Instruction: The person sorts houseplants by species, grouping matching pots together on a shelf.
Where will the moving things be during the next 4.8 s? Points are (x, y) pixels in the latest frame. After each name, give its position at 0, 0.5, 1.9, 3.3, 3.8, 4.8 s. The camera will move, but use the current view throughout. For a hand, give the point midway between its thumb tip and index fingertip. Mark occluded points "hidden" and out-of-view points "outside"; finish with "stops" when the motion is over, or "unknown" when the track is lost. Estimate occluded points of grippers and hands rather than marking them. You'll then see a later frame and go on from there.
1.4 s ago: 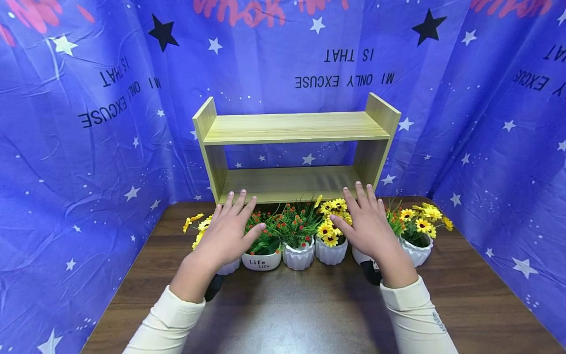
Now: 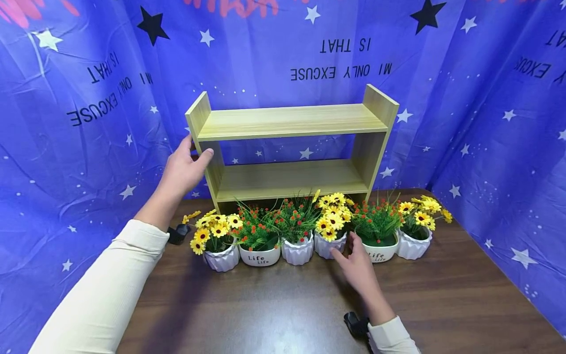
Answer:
yellow daisies in white ribbed pot: (331, 234) (331, 234) (336, 229) (382, 100) (365, 93) (351, 83)
right hand: (343, 241) (338, 237) (342, 234) (386, 110) (370, 102) (359, 90)

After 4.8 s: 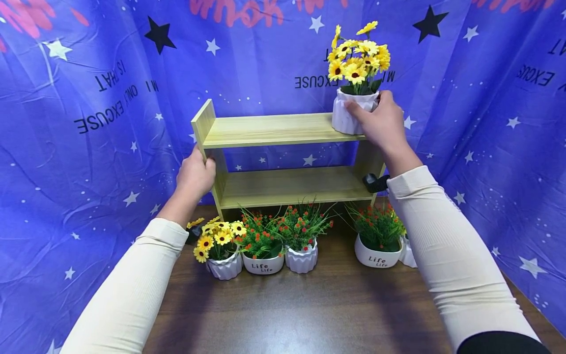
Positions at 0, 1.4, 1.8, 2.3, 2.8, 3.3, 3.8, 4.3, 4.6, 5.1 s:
yellow daisies in white ribbed pot: (408, 253) (408, 253) (408, 253) (427, 239) (425, 239) (423, 239) (422, 239) (424, 235) (434, 228) (436, 186)
right hand: (363, 98) (430, 244) (437, 244) (429, 243) (428, 243) (427, 245) (427, 245) (431, 241) (443, 233) (445, 194)

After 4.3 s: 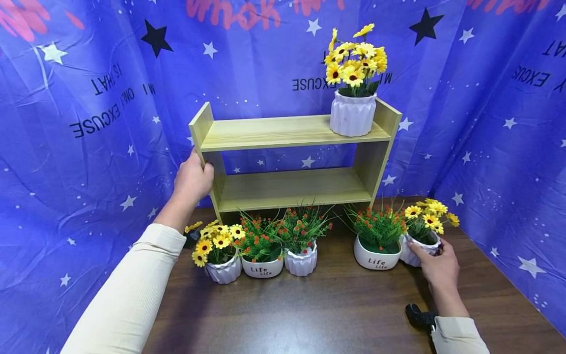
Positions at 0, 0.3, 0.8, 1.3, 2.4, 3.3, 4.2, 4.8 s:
yellow daisies in white ribbed pot: (423, 237) (433, 230) (437, 187) (393, 124) (295, 101) (291, 94) stops
right hand: (429, 241) (441, 233) (443, 195) (398, 135) (301, 113) (303, 104) (274, 245) (243, 281)

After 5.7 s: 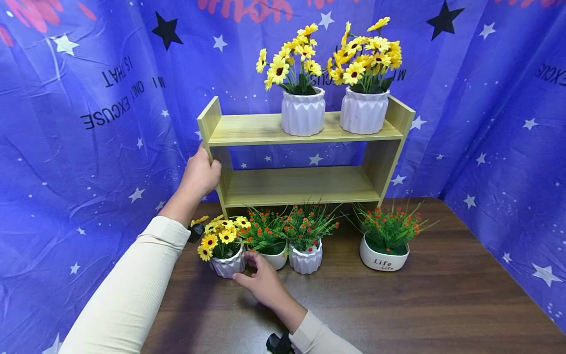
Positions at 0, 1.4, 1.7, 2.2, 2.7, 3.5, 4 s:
yellow daisies in white pot with twine: (225, 250) (225, 248) (224, 248) (224, 250) (233, 250) (255, 222) (267, 148)
right hand: (238, 265) (231, 254) (230, 253) (229, 254) (239, 253) (261, 226) (275, 158)

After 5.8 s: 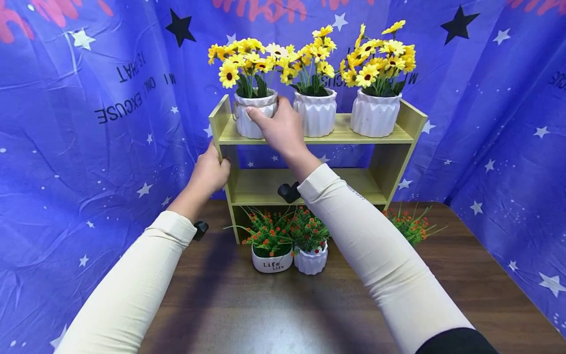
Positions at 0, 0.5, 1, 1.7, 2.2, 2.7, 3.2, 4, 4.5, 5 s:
orange-flowered plant in oval Life pot: (409, 231) (409, 231) (409, 231) (409, 231) (409, 231) (398, 247) (397, 247) (396, 203) (363, 182) (357, 172)
right hand: (259, 104) (302, 134) (359, 216) (389, 251) (412, 252) (407, 253) (403, 254) (402, 211) (372, 184) (367, 173)

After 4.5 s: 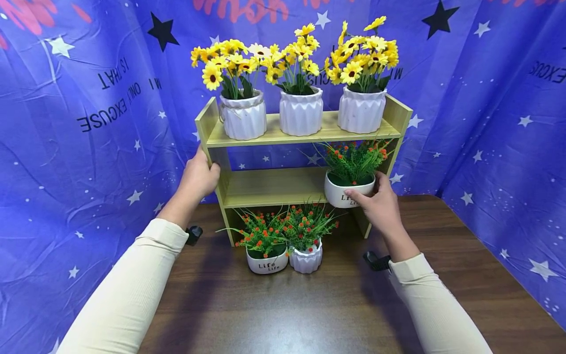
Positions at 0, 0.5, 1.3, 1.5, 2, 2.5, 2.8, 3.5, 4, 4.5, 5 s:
orange-flowered plant in oval Life pot: (351, 179) (347, 169) stops
orange-flowered plant in white ribbed pot: (306, 243) (306, 243) (306, 243) (306, 243) (306, 243) (306, 243) (305, 243) (305, 242) (307, 244) (313, 236) (313, 194)
right hand: (362, 180) (357, 170) (361, 171) (367, 183) (335, 236) (313, 248) (311, 248) (309, 250) (312, 249) (319, 243) (320, 204)

